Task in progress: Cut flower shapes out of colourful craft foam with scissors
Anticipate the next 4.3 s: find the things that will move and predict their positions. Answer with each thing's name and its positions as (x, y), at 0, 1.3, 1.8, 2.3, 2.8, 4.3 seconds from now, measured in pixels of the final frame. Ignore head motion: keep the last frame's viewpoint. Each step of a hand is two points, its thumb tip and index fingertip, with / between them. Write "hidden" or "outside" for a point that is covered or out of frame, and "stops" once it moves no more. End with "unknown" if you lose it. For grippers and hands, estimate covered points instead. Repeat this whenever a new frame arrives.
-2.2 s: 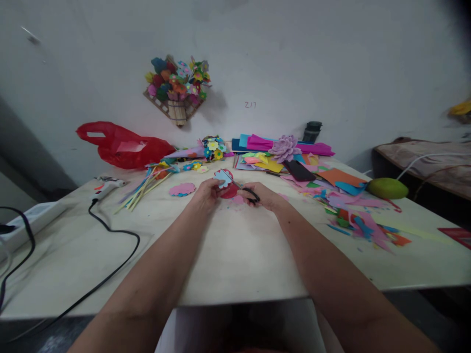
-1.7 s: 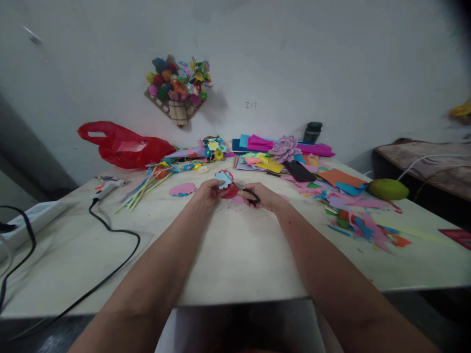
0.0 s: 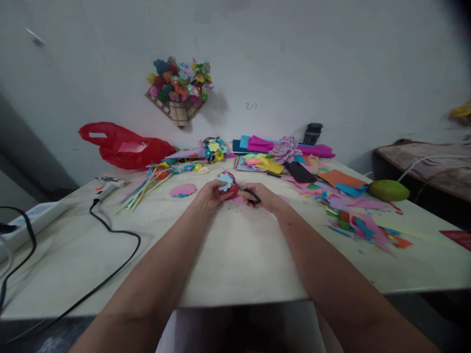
right hand: (236, 195)/(243, 198) (236, 186)/(240, 192) (234, 186)/(239, 191) (228, 189)/(234, 190) (231, 186)/(239, 186) (244, 175)/(244, 184)

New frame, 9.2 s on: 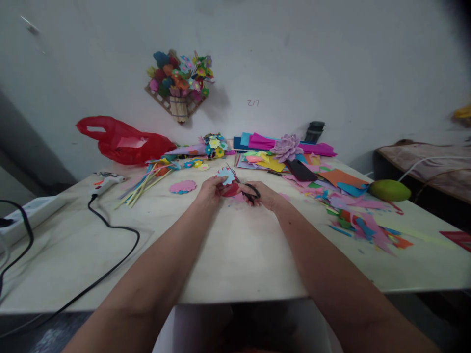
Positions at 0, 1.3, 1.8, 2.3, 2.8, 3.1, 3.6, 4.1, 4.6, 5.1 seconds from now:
black-handled scissors: (241, 186) (242, 187) (241, 185) (242, 184) (244, 185) (249, 181) (250, 181) (248, 189) stops
light blue and red foam flower: (226, 176) (225, 177) (225, 177) (228, 178) (228, 178) (226, 179) (224, 177) (228, 183) stops
right hand: (237, 185)/(241, 195) (237, 191)/(241, 197) (236, 189)/(242, 195) (239, 186)/(240, 192) (241, 186)/(242, 194) (242, 182)/(245, 189) (246, 181)/(247, 188) (247, 190)/(248, 197) (246, 192)/(248, 199) (245, 194)/(248, 200)

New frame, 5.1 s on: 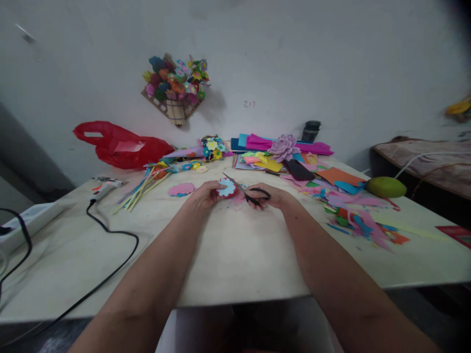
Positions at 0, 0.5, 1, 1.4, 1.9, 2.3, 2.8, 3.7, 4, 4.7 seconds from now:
light blue and red foam flower: (227, 187) (226, 186) (226, 187) (227, 188) (227, 189) (227, 187) (230, 181) stops
right hand: (244, 195)/(247, 201) (243, 194)/(245, 200) (243, 196)/(246, 201) (243, 196)/(245, 202) (243, 197)/(246, 202) (240, 195)/(245, 200) (241, 186)/(246, 196) (238, 181)/(241, 190) (238, 182)/(241, 191) (235, 184)/(241, 190)

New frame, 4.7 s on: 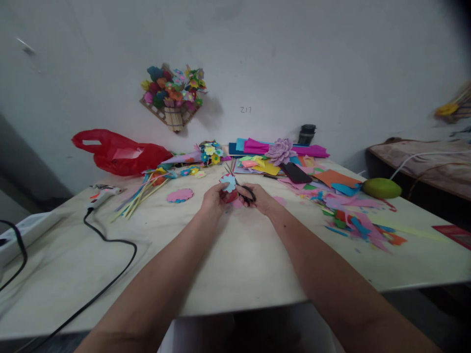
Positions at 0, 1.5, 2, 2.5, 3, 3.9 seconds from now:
black-handled scissors: (239, 186) (245, 182) (246, 182) (250, 194) (249, 198) (246, 194)
light blue and red foam flower: (228, 183) (237, 198) (229, 188) (217, 182) stops
left hand: (228, 185)/(225, 183) (237, 199)/(237, 193) (231, 189)/(228, 186) (218, 183)/(214, 180) stops
right hand: (233, 188)/(239, 194) (240, 192)/(239, 183) (237, 186)/(241, 183) (247, 198)/(253, 202) (247, 206)/(251, 207) (241, 199)/(249, 203)

